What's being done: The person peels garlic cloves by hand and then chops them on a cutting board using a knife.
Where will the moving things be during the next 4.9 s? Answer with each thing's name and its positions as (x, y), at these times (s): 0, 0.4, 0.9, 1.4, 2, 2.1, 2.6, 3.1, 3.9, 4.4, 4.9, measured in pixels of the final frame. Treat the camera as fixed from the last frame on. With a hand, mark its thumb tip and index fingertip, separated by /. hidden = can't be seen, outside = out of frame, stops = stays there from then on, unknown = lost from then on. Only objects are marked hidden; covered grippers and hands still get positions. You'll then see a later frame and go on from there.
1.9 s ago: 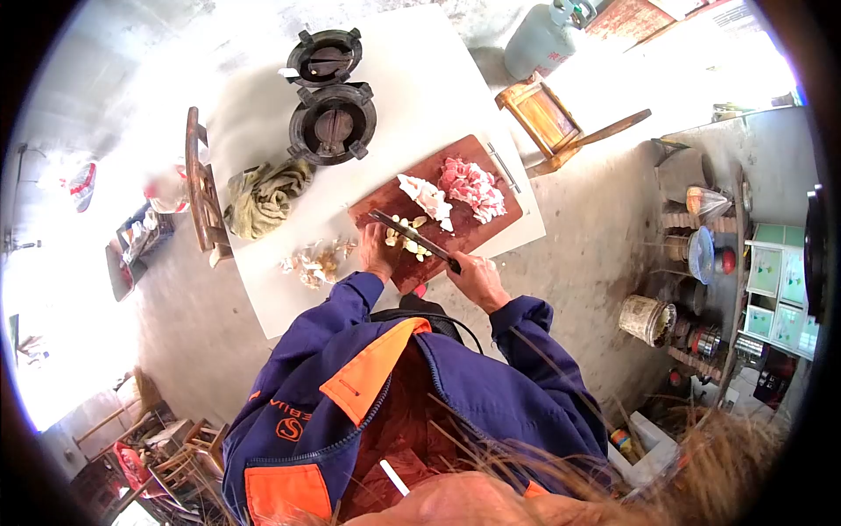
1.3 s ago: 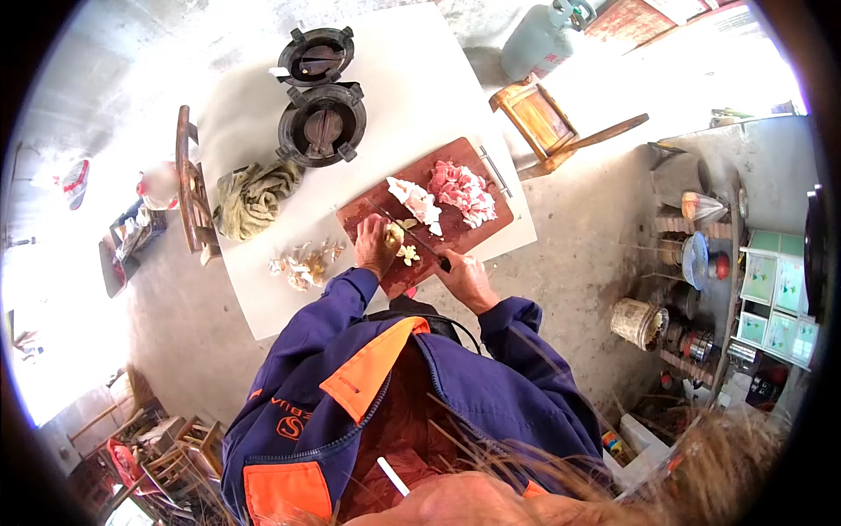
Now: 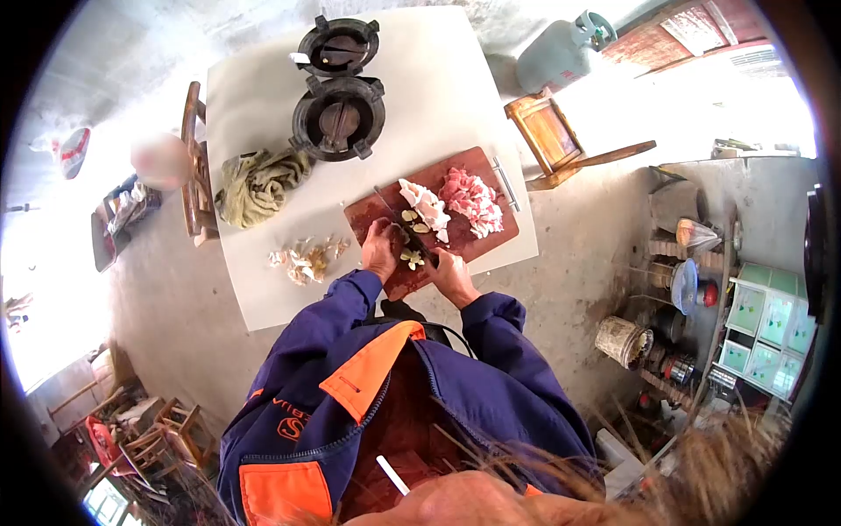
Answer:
kitchen knife with black handle: (405, 225) (402, 233) (405, 242) (409, 249) (400, 247) (401, 254) (394, 259) (392, 258) (382, 247) (407, 240) (430, 235)
left hand: (399, 238)/(397, 226) (396, 242)/(397, 232) (396, 244)/(398, 237) (392, 247)/(387, 233) (393, 262)/(387, 243) (390, 264)/(382, 243) (394, 262)/(387, 240) (385, 257)/(379, 240) (383, 252)/(380, 249) (399, 246)/(394, 236) (414, 226)/(411, 212)
right hand: (427, 260)/(432, 253) (425, 269)/(431, 264) (421, 272)/(428, 265) (427, 277)/(434, 270) (420, 284)/(427, 278) (422, 283)/(427, 277) (419, 294)/(425, 289) (418, 284)/(420, 279) (411, 286)/(417, 280) (422, 275)/(428, 266) (441, 278)/(447, 270)

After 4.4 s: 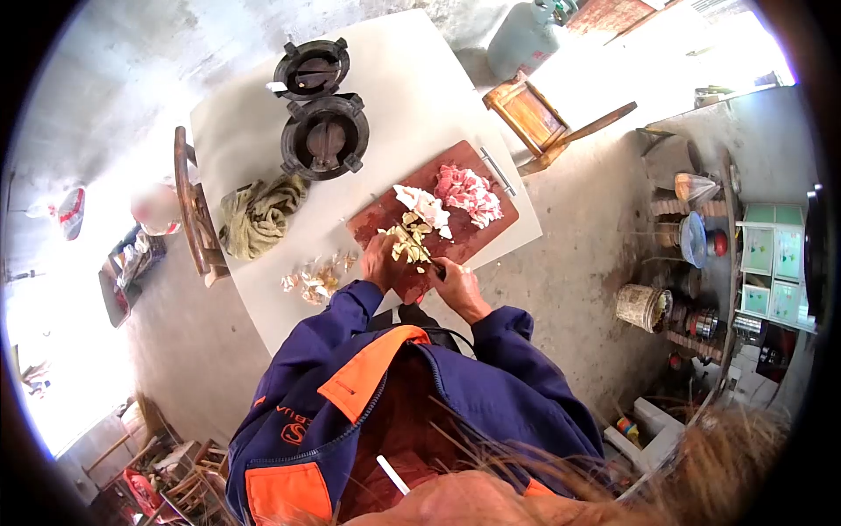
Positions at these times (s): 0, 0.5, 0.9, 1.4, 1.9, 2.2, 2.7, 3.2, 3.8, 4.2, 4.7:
kitchen knife with black handle: (411, 242) (432, 233) (411, 240) (398, 225) (393, 222) (416, 226) (421, 243) (411, 263) (428, 265) (408, 273) (400, 264)
left hand: (404, 249)/(398, 240) (415, 228)/(410, 215) (396, 234)/(390, 221) (393, 227)/(391, 222) (389, 231)/(390, 226) (404, 230)/(403, 220) (404, 238)/(403, 231) (376, 249)/(375, 246) (373, 245)/(373, 242) (327, 256)/(328, 259) (346, 280)/(334, 255)
right hand: (431, 273)/(436, 263) (450, 272)/(455, 264) (432, 270)/(437, 260) (426, 260)/(432, 252) (419, 256)/(425, 251) (436, 266)/(442, 257) (443, 278)/(447, 268) (440, 287)/(442, 279) (462, 292)/(462, 283) (450, 290)/(453, 284) (446, 270)/(453, 261)

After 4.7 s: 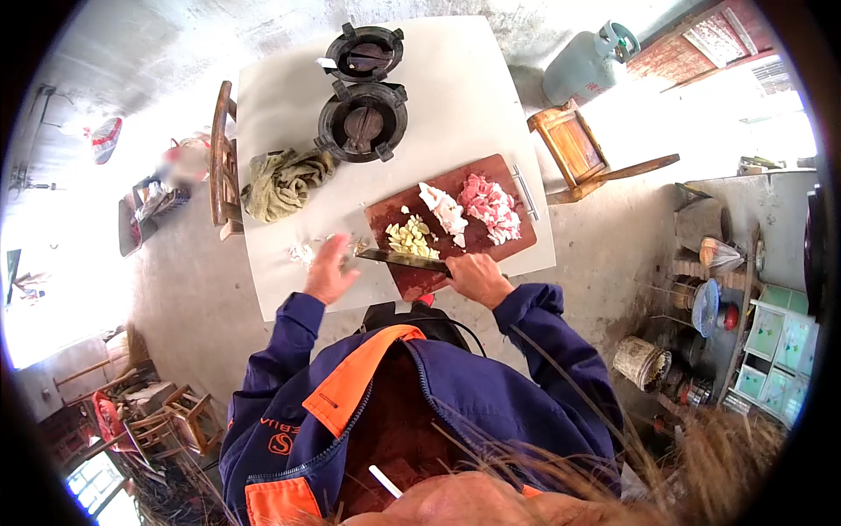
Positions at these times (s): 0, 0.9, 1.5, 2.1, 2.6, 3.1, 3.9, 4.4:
kitchen knife with black handle: (406, 260) (417, 251) (413, 244) (417, 239) (422, 231) (423, 238) (401, 241) (396, 235)
left hand: (350, 263)/(344, 235) (382, 256)/(388, 246) (377, 242)/(383, 235) (381, 224)/(395, 215) (391, 240)/(391, 235) (401, 244)/(407, 233) (393, 244)/(394, 235) (392, 243)/(392, 238)
right hand: (449, 277)/(458, 270) (458, 268)/(464, 262) (453, 267)/(459, 259) (444, 269)/(453, 265) (440, 275)/(447, 266) (437, 280)/(446, 273) (423, 276)/(431, 272) (420, 272)/(429, 270)

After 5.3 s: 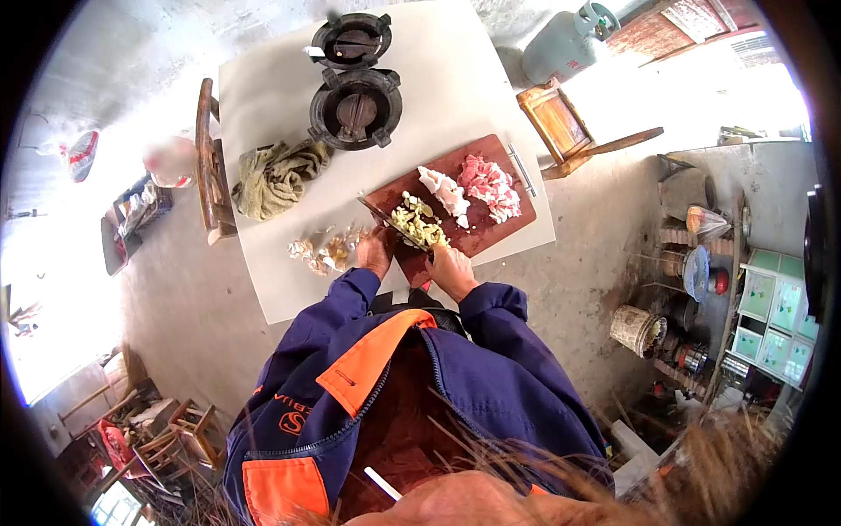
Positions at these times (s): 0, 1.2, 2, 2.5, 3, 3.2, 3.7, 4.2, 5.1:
kitchen knife with black handle: (397, 229) (402, 238) (398, 232) (413, 219) (438, 218) (435, 219) (424, 206) (413, 203) (409, 204)
left hand: (393, 238)/(393, 234) (391, 236)/(388, 234) (400, 236)/(395, 234) (401, 230)/(400, 225) (403, 205)/(405, 197) (406, 202)/(409, 195) (412, 206)/(414, 199) (410, 208)/(410, 201) (407, 213)/(406, 207)
right hand: (430, 260)/(437, 257) (434, 271)/(439, 263) (429, 270)/(438, 266) (437, 258)/(443, 253) (455, 254)/(462, 250) (452, 254)/(458, 249) (446, 248)/(453, 245) (440, 244)/(447, 243) (438, 246)/(445, 244)

